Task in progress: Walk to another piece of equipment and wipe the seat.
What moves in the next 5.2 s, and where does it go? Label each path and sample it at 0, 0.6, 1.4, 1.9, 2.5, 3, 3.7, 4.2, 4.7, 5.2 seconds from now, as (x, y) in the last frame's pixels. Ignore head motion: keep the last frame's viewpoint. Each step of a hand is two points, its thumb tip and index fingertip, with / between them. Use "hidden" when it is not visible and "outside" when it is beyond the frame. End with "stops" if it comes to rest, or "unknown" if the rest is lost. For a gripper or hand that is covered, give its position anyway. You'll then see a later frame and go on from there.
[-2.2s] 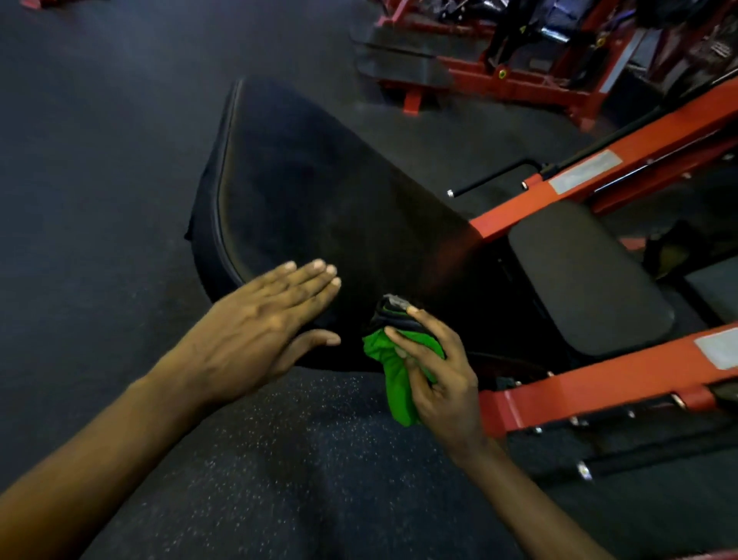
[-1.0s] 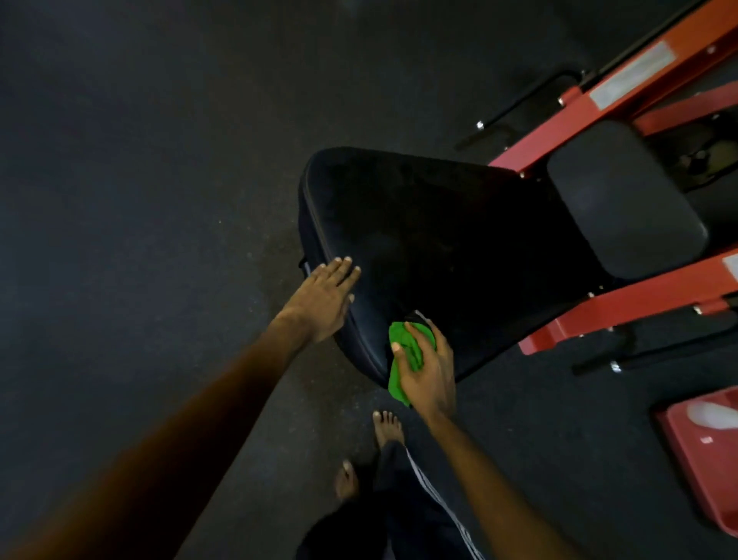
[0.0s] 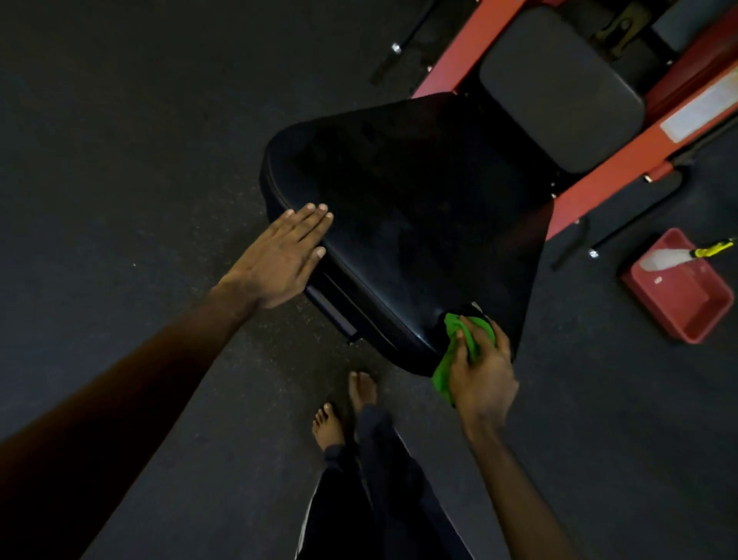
green cleaning cloth: (461, 349) (415, 314) (379, 272) (425, 258) (400, 244) (351, 229) (305, 185) (339, 200) (332, 186) (329, 142)
left hand: (321, 249)/(326, 213) (298, 222)/(313, 194) (269, 180)/(299, 160) (273, 174)/(304, 159) (272, 160)/(308, 147) (275, 144)/(311, 147) (284, 131)/(323, 141) (290, 123)/(328, 132) (287, 123)/(333, 134) (322, 114)/(361, 129)
right hand: (461, 337)/(463, 320) (410, 307)/(415, 287) (379, 261)/(397, 257) (427, 242)/(444, 255) (394, 231)/(412, 237) (349, 220)/(370, 212) (301, 176)/(329, 178) (342, 190)/(361, 199) (338, 177)/(361, 184) (326, 133)/(346, 141)

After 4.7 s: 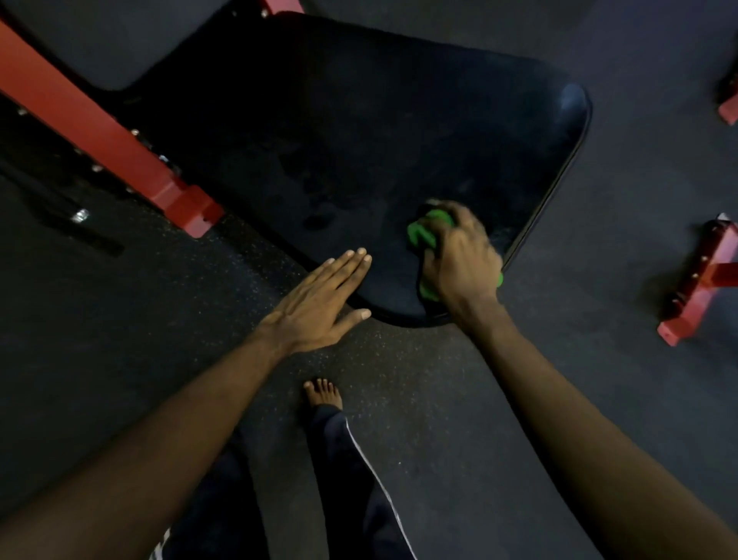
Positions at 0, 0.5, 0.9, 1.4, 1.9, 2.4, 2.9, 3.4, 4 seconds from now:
green cleaning cloth: (442, 245) (381, 257) (339, 221) (403, 164) (388, 122) (438, 113) (425, 112) (408, 99) (404, 95)
left hand: (366, 309)/(364, 255) (321, 277)/(328, 229) (307, 269)/(313, 219) (312, 222)/(320, 181) (311, 222)/(322, 181) (306, 215)/(316, 172) (300, 209)/(312, 166) stops
right hand: (433, 239)/(429, 215) (367, 263)/(370, 239) (324, 218)/(328, 199) (385, 170)/(395, 147) (376, 124)/(388, 102) (421, 110)/(435, 97) (411, 117)/(424, 100) (401, 95)/(409, 82) (394, 98)/(402, 81)

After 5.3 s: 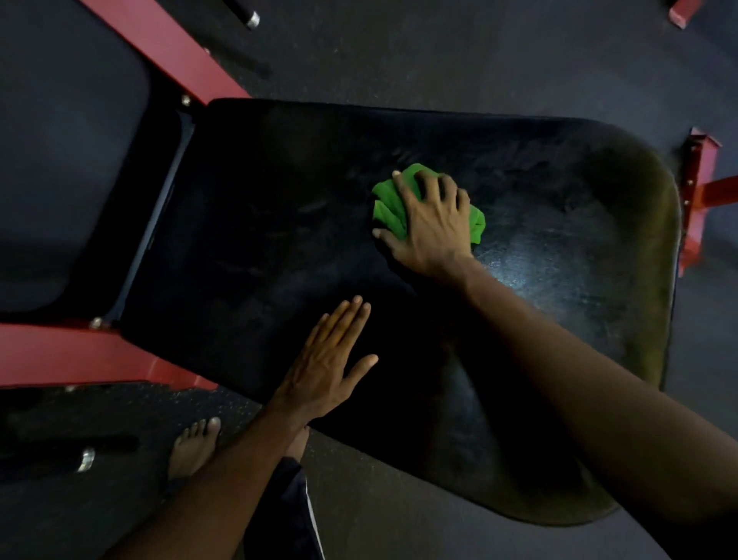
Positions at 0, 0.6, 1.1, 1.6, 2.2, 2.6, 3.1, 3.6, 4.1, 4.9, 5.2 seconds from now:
green cleaning cloth: (421, 206) (396, 194) (373, 195) (442, 199) (481, 225) (547, 182) (560, 158) (603, 172) (639, 177) (637, 202) (527, 213)
left hand: (373, 354)/(363, 305) (375, 356)/(361, 306) (374, 356)/(362, 306) (374, 356)/(361, 307) (385, 356)/(370, 306) (388, 354)/(371, 306) (387, 355)/(371, 307) (426, 345)/(412, 296) (425, 343)/(413, 296) (373, 356)/(367, 314) (366, 358)/(362, 316)
right hand: (383, 229)/(406, 173) (372, 221)/(365, 172) (356, 215)/(351, 167) (418, 227)/(421, 177) (460, 256)/(455, 205) (503, 192)/(532, 144) (505, 173)/(531, 122) (565, 184)/(593, 134) (593, 183)/(621, 136) (589, 201)/(623, 155) (487, 234)/(502, 184)

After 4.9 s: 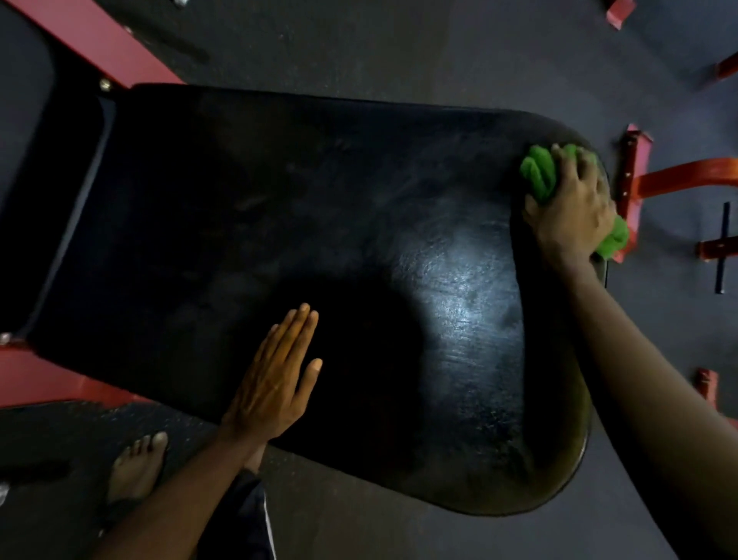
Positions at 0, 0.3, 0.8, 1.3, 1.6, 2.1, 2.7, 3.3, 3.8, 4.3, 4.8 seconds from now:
green cleaning cloth: (570, 194) (468, 205) (347, 165) (318, 177) (305, 150) (282, 197) (239, 207) (198, 166) (178, 186) (203, 177) (238, 185)
left hand: (317, 359)/(310, 315) (310, 362)/(306, 318) (309, 363)/(305, 317) (307, 364)/(305, 318) (308, 363)/(305, 318) (255, 354)/(242, 312) (219, 355)/(198, 316) stops
right hand: (526, 193)/(556, 147) (430, 228)/(443, 177) (319, 195)/(317, 147) (291, 201)/(288, 153) (282, 172)/(275, 127) (257, 225)/(245, 181) (218, 233)/(202, 193) (186, 194)/(165, 154) (169, 209)/(147, 172) (191, 206)/(171, 167) (232, 208)/(210, 162)

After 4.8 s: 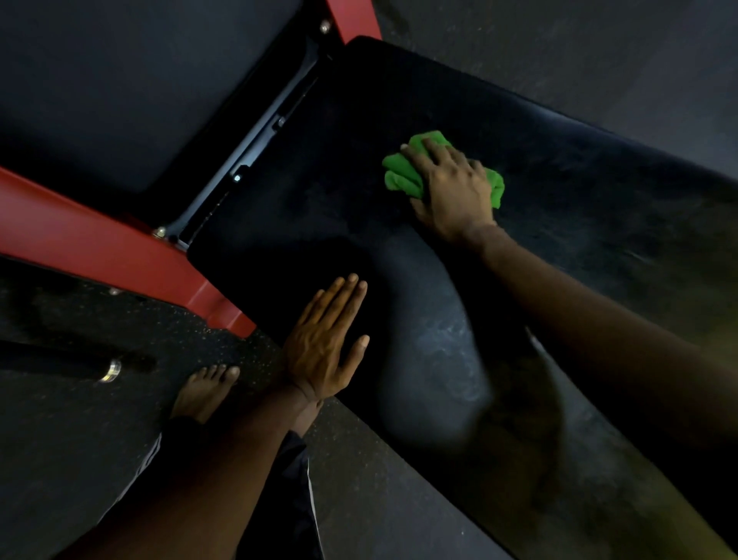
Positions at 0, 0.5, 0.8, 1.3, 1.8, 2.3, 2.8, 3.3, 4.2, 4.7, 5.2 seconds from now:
green cleaning cloth: (438, 171) (418, 186) (475, 146) (434, 133) (508, 152) (480, 217) (507, 237) (577, 306) (644, 396) (545, 375) (520, 362)
left hand: (363, 330)/(357, 283) (363, 329)/(358, 283) (364, 329)/(359, 284) (361, 331)/(357, 284) (362, 330)/(357, 284) (362, 333)/(358, 285) (363, 332)/(360, 285) (449, 388)/(457, 339) (449, 388)/(459, 343) (403, 394)/(420, 351) (396, 390)/(413, 350)
right hand: (422, 191)/(422, 139) (390, 210)/(391, 161) (456, 167)/(462, 116) (400, 150)/(412, 106) (477, 173)/(491, 127) (450, 230)/(458, 182) (488, 252)/(503, 200) (533, 311)/(566, 262) (590, 388)/(641, 344) (506, 365)/(546, 325) (480, 357)/(509, 317)

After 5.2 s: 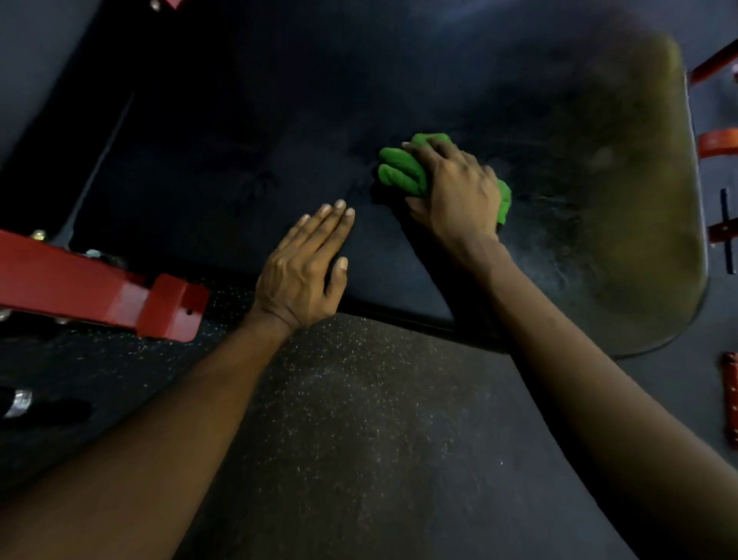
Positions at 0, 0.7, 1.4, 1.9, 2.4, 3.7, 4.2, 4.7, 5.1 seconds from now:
green cleaning cloth: (438, 177) (402, 178) (573, 262) (578, 292) (584, 295) (530, 316) (591, 302) (549, 300) (479, 272)
left hand: (339, 252)/(340, 208) (336, 259)/(341, 218) (350, 280)/(356, 235) (397, 323)/(396, 254) (435, 341)/(446, 264) (437, 340)/(446, 262) (438, 339)/(446, 262) (429, 342)/(441, 261) (390, 339)/(394, 238)
right hand: (404, 192)/(410, 139) (358, 184)/(370, 145) (520, 248)/(554, 223) (537, 284)/(570, 259) (601, 293)/(628, 264) (500, 332)/(526, 289) (568, 294)/(605, 265) (533, 308)/(558, 268) (456, 275)/(476, 256)

